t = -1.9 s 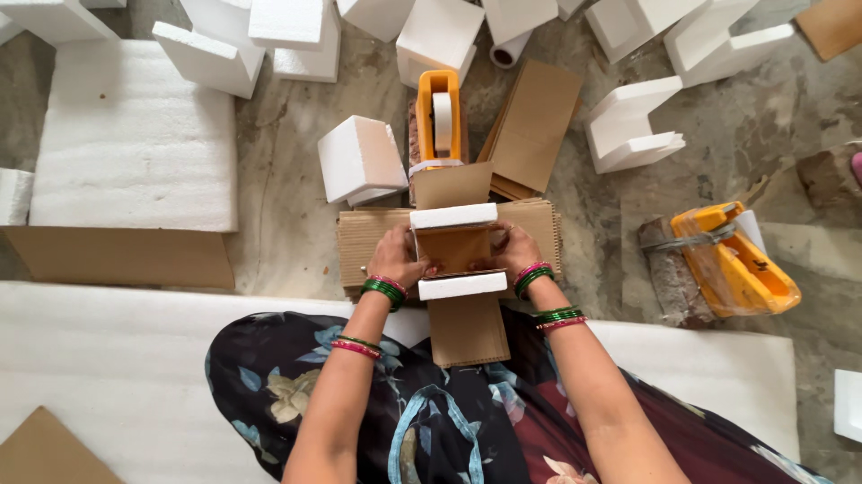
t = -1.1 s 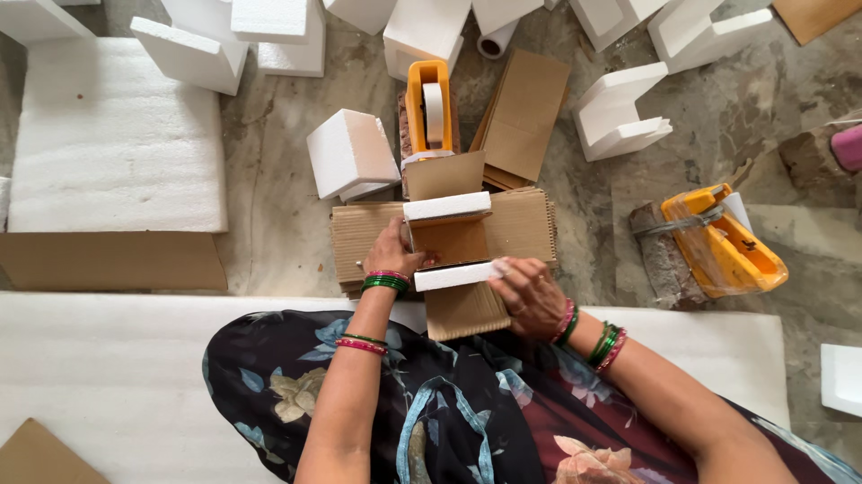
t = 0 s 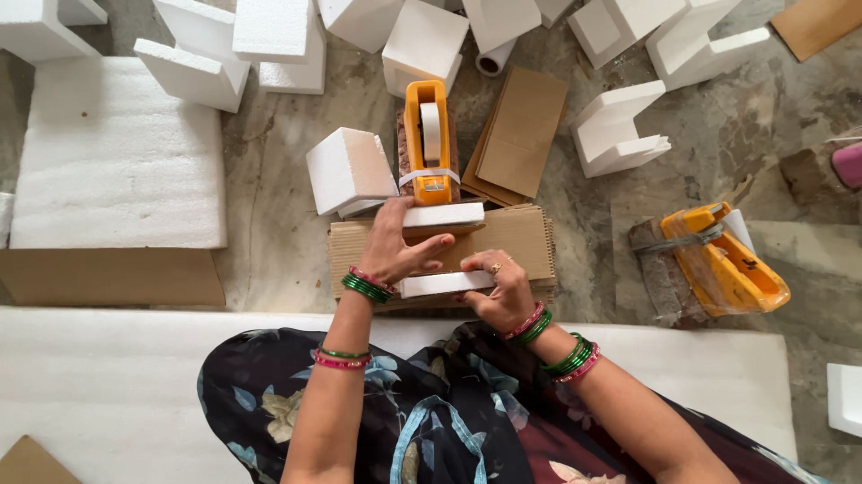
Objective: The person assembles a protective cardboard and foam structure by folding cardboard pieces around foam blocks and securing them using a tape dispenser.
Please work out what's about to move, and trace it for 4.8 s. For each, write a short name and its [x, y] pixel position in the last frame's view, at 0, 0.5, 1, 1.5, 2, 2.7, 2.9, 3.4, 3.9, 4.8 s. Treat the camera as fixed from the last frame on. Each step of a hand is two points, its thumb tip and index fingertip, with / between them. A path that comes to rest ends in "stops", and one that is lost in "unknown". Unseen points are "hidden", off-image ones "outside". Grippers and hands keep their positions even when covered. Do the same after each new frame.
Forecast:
U-shaped white foam block: [446, 249] [426, 250] [423, 246] [422, 248] [422, 250] [427, 250] [427, 248] [427, 244] [427, 245] [435, 258]
brown corrugated cardboard strip: [450, 249] [435, 250] [425, 254] [419, 259] [420, 257] [432, 249] [432, 248] [432, 244] [432, 245] [438, 258]
left hand: [452, 249]/[423, 204] [431, 240]/[399, 199] [432, 243]/[396, 189] [359, 255]/[351, 243] [401, 325]/[362, 291] [412, 290]/[416, 209] [415, 285]/[417, 207] [418, 283]/[413, 204] [411, 279]/[414, 204] [408, 293]/[419, 224]
right hand: [460, 293]/[466, 267] [434, 290]/[453, 235] [444, 243]/[464, 196] [442, 230]/[456, 202] [441, 231]/[455, 202] [470, 217]/[464, 189] [465, 168]/[464, 168] [451, 189]/[454, 192] [459, 247]/[459, 250] [448, 183]/[455, 199]

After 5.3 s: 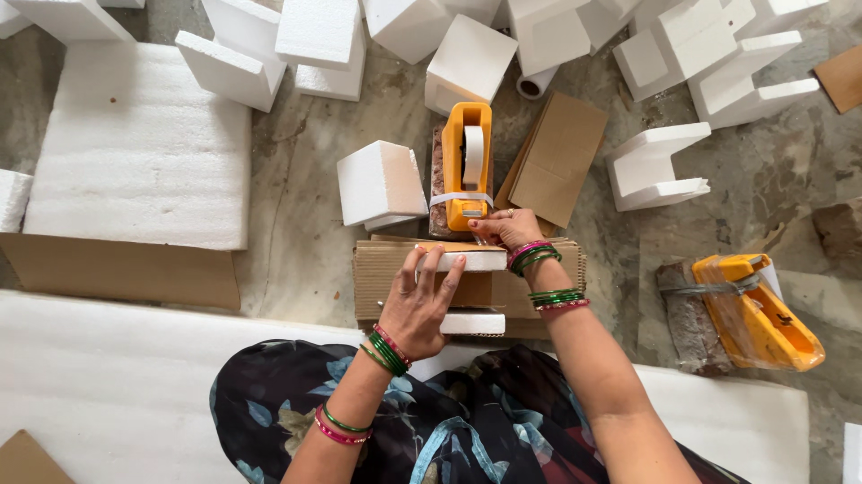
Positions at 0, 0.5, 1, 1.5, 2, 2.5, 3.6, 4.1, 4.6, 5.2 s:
U-shaped white foam block: [467, 289] [466, 302] [503, 278] [499, 270] [497, 270] [496, 268] [496, 274] [499, 271] [496, 275] [491, 274]
brown corrugated cardboard strip: [470, 289] [472, 303] [506, 281] [496, 275] [495, 276] [494, 276] [493, 279] [496, 277] [491, 280] [488, 280]
left hand: [436, 323]/[458, 256] [431, 323]/[464, 268] [489, 315]/[493, 238] [494, 293]/[478, 215] [476, 192]/[472, 196] [475, 258]/[471, 258] [471, 258]/[466, 225] [476, 217]/[469, 220] [474, 222]/[460, 227] [464, 226]/[452, 228]
right hand: [471, 223]/[480, 226] [480, 245]/[486, 231] [505, 258]/[507, 234] [516, 252]/[504, 226] [513, 250]/[502, 224] [513, 250]/[503, 225] [522, 255]/[506, 229] stops

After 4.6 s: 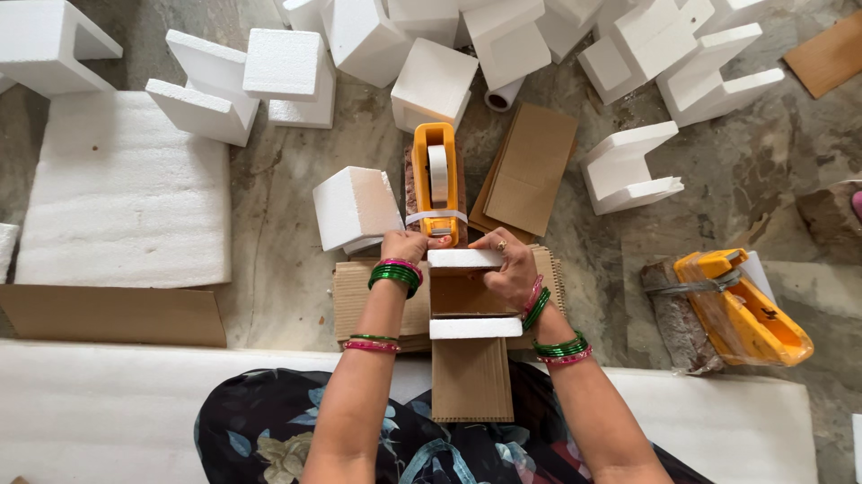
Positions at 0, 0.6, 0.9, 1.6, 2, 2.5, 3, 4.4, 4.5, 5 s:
U-shaped white foam block: [471, 292] [468, 291] [473, 290] [453, 306] [448, 302] [448, 290] [448, 292] [434, 302] [435, 304] [451, 296]
brown corrugated cardboard strip: [467, 297] [465, 297] [468, 298] [452, 306] [448, 303] [448, 293] [448, 295] [434, 305] [435, 306] [449, 299]
left hand: [447, 241]/[435, 247] [439, 246]/[429, 248] [406, 297]/[395, 312] [450, 329]/[388, 282] [423, 287]/[435, 254] [421, 277]/[438, 249] [425, 275]/[437, 247] [401, 283]/[426, 258] [401, 282]/[428, 260] [425, 272]/[449, 249]
right hand: [490, 272]/[473, 249] [493, 273]/[474, 249] [494, 270]/[479, 247] [476, 352]/[500, 321] [507, 297]/[506, 294] [445, 205]/[452, 206] [478, 283]/[480, 285] [446, 248]/[448, 242] [447, 254]/[453, 250] [475, 274]/[464, 234]

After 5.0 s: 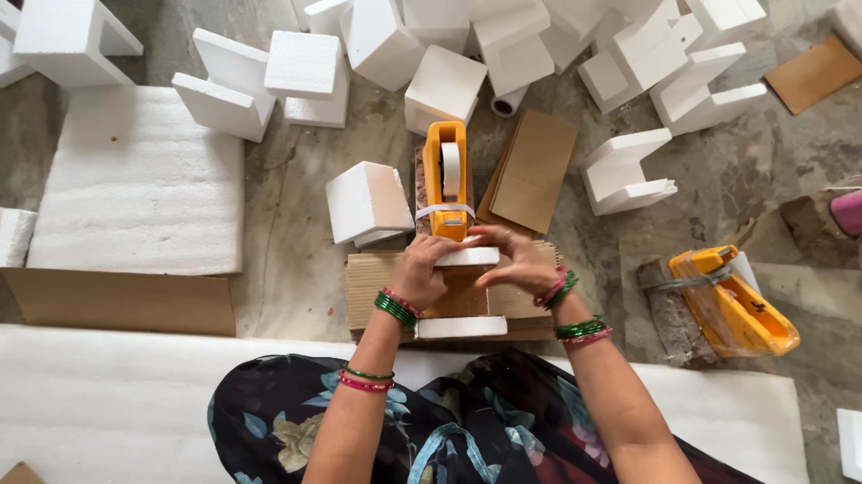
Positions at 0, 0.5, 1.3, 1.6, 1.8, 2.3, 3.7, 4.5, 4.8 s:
U-shaped white foam block: [461, 290] [472, 286] [475, 278] [475, 279] [476, 279] [475, 291] [477, 290] [435, 305] [423, 283]
brown corrugated cardboard strip: [459, 293] [465, 287] [475, 279] [475, 282] [476, 282] [470, 292] [471, 293] [432, 306] [423, 273]
left hand: [435, 267]/[460, 245] [444, 208]/[440, 208] [455, 280]/[453, 280] [454, 268]/[454, 265] [452, 269]/[445, 280] [448, 233]/[441, 235] [420, 310]/[416, 309] [405, 317]/[392, 281] [393, 316]/[390, 300]
right hand: [485, 269]/[474, 231] [490, 267]/[478, 243] [496, 261]/[483, 238] [488, 264]/[485, 239] [496, 263]/[484, 239] [490, 271]/[484, 248] [502, 271]/[485, 247] [479, 334]/[489, 322] [532, 283]/[533, 250]

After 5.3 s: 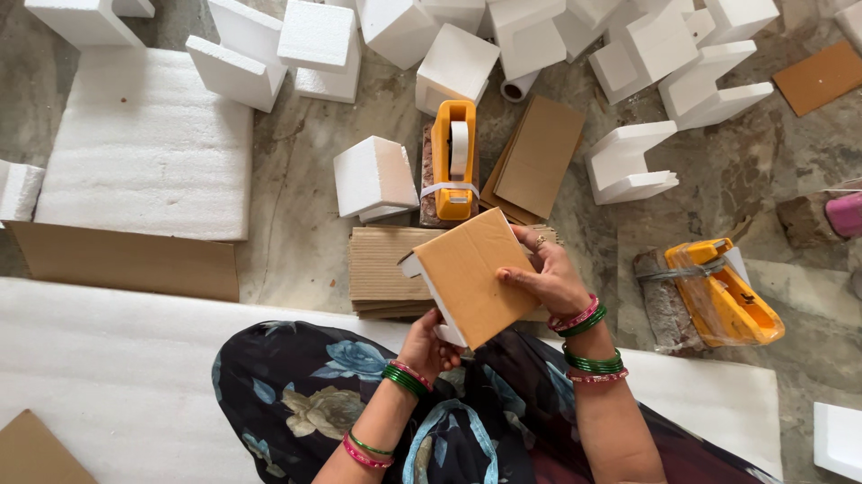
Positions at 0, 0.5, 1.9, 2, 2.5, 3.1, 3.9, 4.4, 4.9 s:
U-shaped white foam block: [470, 282] [504, 255] [495, 270] [488, 275] [482, 253] [470, 246] stops
brown corrugated cardboard strip: [478, 277] [480, 263] [479, 257] [476, 260] [480, 257] [470, 256] stops
left hand: [436, 309]/[460, 326] [403, 293]/[408, 290] [479, 300]/[454, 248] [456, 264]/[455, 239] [478, 264]/[446, 227] [441, 250]/[441, 213] [448, 247]/[443, 212] [455, 245]/[446, 212] [443, 250]/[441, 216]
right hand: [501, 275]/[500, 229] [485, 275]/[498, 228] [470, 278]/[494, 235] [483, 268]/[507, 228] [499, 255]/[529, 222] [491, 177]/[498, 174] [471, 254]/[468, 261] [463, 280]/[471, 276] [450, 253]/[450, 253]

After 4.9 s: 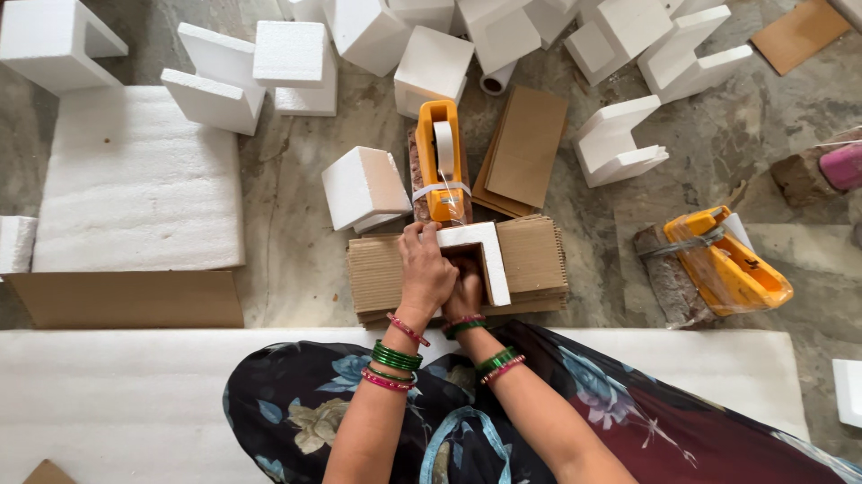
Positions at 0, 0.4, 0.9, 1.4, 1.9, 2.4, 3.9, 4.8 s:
U-shaped white foam block: [470, 257] [469, 261] [467, 275] [461, 273] [463, 268] [483, 301] hidden hidden
brown corrugated cardboard strip: [466, 259] [465, 264] [466, 280] [462, 281] [464, 275] [483, 283] hidden hidden
U-shaped white foam block: [432, 71] [432, 71] [432, 71] [432, 71] [432, 71] [432, 71] [432, 71] [529, 50]
left hand: [439, 261]/[434, 228] [440, 263]/[434, 230] [455, 287]/[440, 244] [437, 274]/[437, 241] [438, 273]/[440, 238] [454, 320]/[464, 296] [462, 281]/[452, 243] [463, 276]/[454, 240]
right hand: [448, 262]/[448, 262] [440, 265]/[442, 256] [475, 320]/[470, 296] [452, 202]/[461, 217] [452, 217]/[454, 216] [489, 262]/[479, 229] [535, 185]/[532, 175] [582, 89]/[611, 14]

